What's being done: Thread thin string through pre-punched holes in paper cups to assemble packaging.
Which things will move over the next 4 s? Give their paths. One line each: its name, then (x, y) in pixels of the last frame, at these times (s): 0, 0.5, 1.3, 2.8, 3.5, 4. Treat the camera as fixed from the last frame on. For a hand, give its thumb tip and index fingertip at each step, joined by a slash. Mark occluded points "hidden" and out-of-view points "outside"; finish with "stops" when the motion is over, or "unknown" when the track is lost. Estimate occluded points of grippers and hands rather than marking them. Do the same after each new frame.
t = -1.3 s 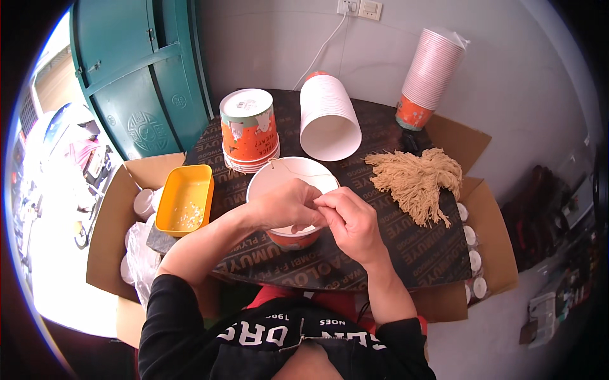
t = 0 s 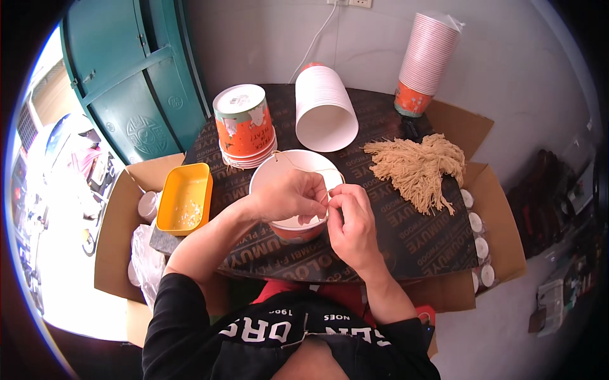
thin tan string: (324, 170) (330, 158) (306, 179) (325, 208) (328, 211) (330, 202)
left hand: (323, 214)/(320, 208) (335, 201)/(331, 198) (327, 209)/(328, 201) (317, 201)/(315, 201) (320, 212)/(319, 210) (321, 228)/(318, 224)
right hand: (332, 206)/(336, 203) (344, 201)/(348, 199) (342, 204)/(341, 197) (338, 229)/(341, 228) (335, 215)/(339, 214) (336, 218)/(342, 215)

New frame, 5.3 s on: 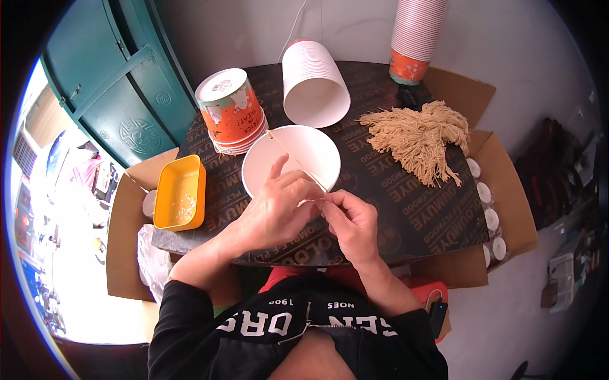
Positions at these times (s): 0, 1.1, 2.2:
thin tan string: (312, 178) (319, 189) (331, 178)
right hand: (323, 204)/(318, 203) (327, 202)/(325, 198) (336, 208)/(345, 212)

